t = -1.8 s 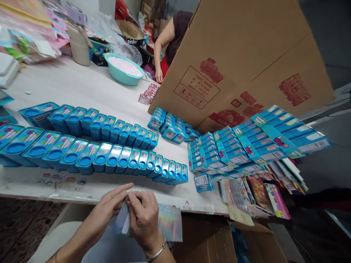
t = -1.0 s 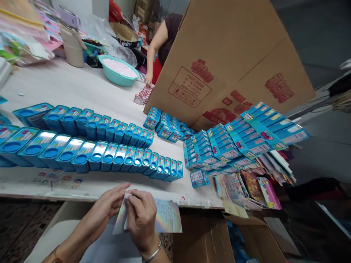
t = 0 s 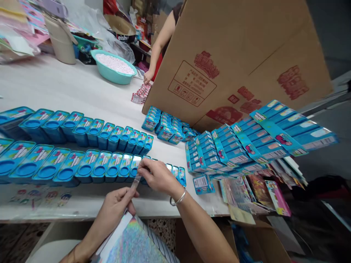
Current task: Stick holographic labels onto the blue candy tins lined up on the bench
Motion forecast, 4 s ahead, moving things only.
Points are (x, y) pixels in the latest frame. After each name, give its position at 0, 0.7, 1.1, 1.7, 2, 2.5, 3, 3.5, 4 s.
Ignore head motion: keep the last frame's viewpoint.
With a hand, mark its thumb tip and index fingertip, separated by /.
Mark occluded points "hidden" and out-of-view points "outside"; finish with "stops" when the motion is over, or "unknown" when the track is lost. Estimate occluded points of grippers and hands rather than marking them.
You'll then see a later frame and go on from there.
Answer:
holographic label sheet: (134, 245) (148, 227) (145, 244) outside (173, 255) (170, 243) (169, 243) (170, 245) (145, 248)
holographic label strip: (135, 184) (135, 169) stops
left hand: (138, 186)/(138, 202) (137, 177)/(136, 196) (138, 200)/(138, 193) (146, 219)/(148, 207) (140, 214)/(142, 201) (135, 215)/(141, 205) (134, 213)/(138, 202) (134, 210)/(136, 198) (126, 205)/(133, 195)
right hand: (139, 170)/(139, 175) (134, 164)/(135, 158) (140, 177)/(138, 169) (149, 236)/(144, 231) (147, 231)/(143, 232) (144, 223)/(139, 222) (143, 223)/(137, 225) (143, 227)/(136, 222) (153, 212)/(151, 221)

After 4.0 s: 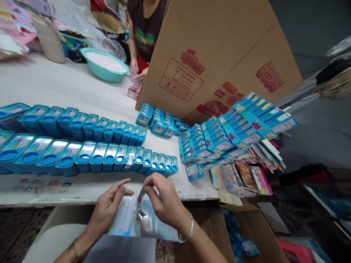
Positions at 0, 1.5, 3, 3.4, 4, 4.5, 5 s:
holographic label sheet: (141, 221) (135, 213) (117, 224) (121, 206) (134, 219) (135, 220) (134, 205)
holographic label strip: (140, 199) (120, 158) stops
holographic label strip: hidden hidden (106, 181) (109, 162) (109, 158) stops
left hand: (123, 187)/(129, 181) (126, 187)/(126, 180) (87, 185)/(111, 177) (110, 164)/(111, 176) (116, 179)/(118, 179) (136, 193)/(128, 205) (132, 183)/(130, 188)
right hand: (146, 188)/(145, 194) (127, 167)/(125, 157) (110, 164)/(112, 166) (113, 151)/(111, 153) (119, 156)/(116, 146) (141, 207)/(137, 198) (143, 196)/(137, 198)

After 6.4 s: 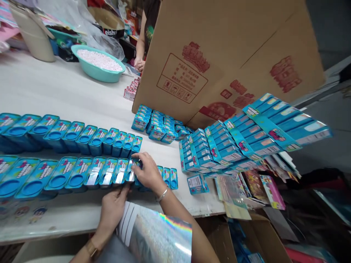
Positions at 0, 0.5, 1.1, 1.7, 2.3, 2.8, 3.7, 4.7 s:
holographic label sheet: (154, 234) outside (140, 251) outside (75, 251) (103, 248) (101, 257) outside
holographic label strip: hidden hidden hidden (61, 227) (74, 183) (78, 178) (73, 182) hidden
left hand: (131, 184)/(132, 191) (133, 230)/(130, 228) (134, 216)/(123, 231) (50, 225)/(73, 201) (72, 190)/(81, 202) (76, 189)/(68, 212) (91, 225)/(80, 241) (48, 204)/(61, 213)
right hand: (133, 167)/(130, 157) (161, 210)/(156, 194) (147, 238)/(143, 230) (73, 198)/(76, 205) (76, 169)/(76, 172) (79, 164)/(72, 158) (114, 241)/(106, 235) (53, 174)/(52, 179)

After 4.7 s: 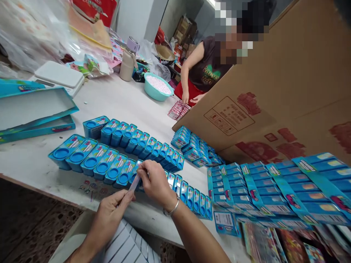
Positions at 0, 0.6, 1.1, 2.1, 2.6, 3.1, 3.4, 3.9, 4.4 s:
holographic label sheet: (127, 247) (143, 241) (143, 250) (146, 255) (118, 234) (122, 223) (123, 217) (124, 243) outside
holographic label strip: (134, 183) (134, 176) (136, 180) (136, 180) hidden hidden hidden hidden hidden
holographic label strip: hidden hidden hidden hidden (122, 197) (124, 179) (124, 174) (124, 177) (124, 177)
left hand: (132, 193)/(133, 203) (135, 184)/(125, 202) (137, 212)/(133, 204) (156, 217)/(145, 231) (120, 207)/(124, 190) (124, 184)/(123, 197) (121, 184)/(119, 195) (126, 204)/(123, 207) (150, 240)/(131, 257)
right hand: (139, 171)/(139, 174) (138, 167)/(137, 162) (151, 254)/(158, 210) (160, 234)/(156, 225) (136, 181)/(135, 189) (126, 166)/(127, 167) (125, 165)/(125, 158) (137, 163)/(130, 155) (153, 255)/(149, 240)

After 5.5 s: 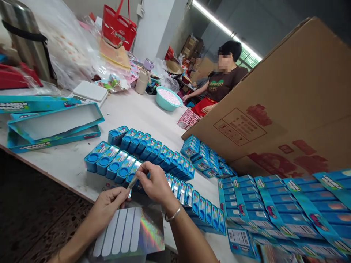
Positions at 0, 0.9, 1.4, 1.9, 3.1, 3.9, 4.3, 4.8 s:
holographic label sheet: (131, 231) (127, 225) (144, 257) outside (103, 232) (104, 244) (115, 217) (117, 211)
holographic label strip: (132, 183) (131, 175) (131, 175) (131, 175) hidden hidden hidden hidden
holographic label strip: hidden hidden hidden hidden hidden (122, 186) (124, 176) (123, 173)
left hand: (132, 189)/(121, 206) (131, 192)/(126, 201) (153, 227)/(138, 239) (155, 228)/(138, 241) (122, 203)/(109, 220) (115, 203)/(122, 197) (121, 179)/(116, 193) (122, 178)/(114, 192)
right hand: (137, 173)/(137, 177) (144, 168)/(141, 159) (162, 244)/(162, 234) (166, 239)/(161, 239) (132, 212)/(123, 210) (124, 172)/(124, 177) (131, 161)/(128, 165) (129, 161)/(128, 156)

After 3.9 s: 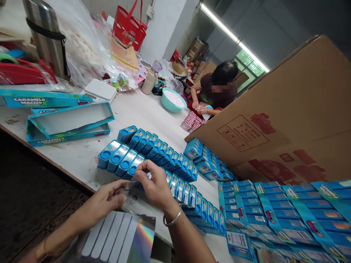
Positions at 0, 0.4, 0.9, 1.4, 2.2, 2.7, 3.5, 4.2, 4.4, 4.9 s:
holographic label sheet: (118, 237) (127, 212) (126, 207) (130, 242) outside (125, 220) (103, 222) (111, 211) (112, 207) (110, 245)
holographic label strip: (129, 183) (130, 174) (129, 171) (130, 165) (130, 165) hidden hidden hidden hidden hidden
holographic label strip: hidden hidden hidden hidden hidden (166, 207) (121, 175) (124, 165) stops
left hand: (128, 200)/(131, 194) (132, 177)/(126, 190) (132, 176)/(123, 189) (138, 212)/(135, 217) (183, 241)/(168, 255) (138, 205)/(144, 191) (121, 183)/(114, 198) (125, 170)/(122, 183) (125, 170)/(120, 187) (128, 200)/(121, 208)
right hand: (137, 170)/(137, 175) (140, 160)/(138, 163) (138, 160)/(137, 155) (150, 229)/(152, 207) (192, 256)/(188, 251) (172, 210)/(170, 218) (125, 162)/(128, 168) (129, 155)/(128, 159) (129, 156)/(129, 151) (144, 202)/(141, 192)

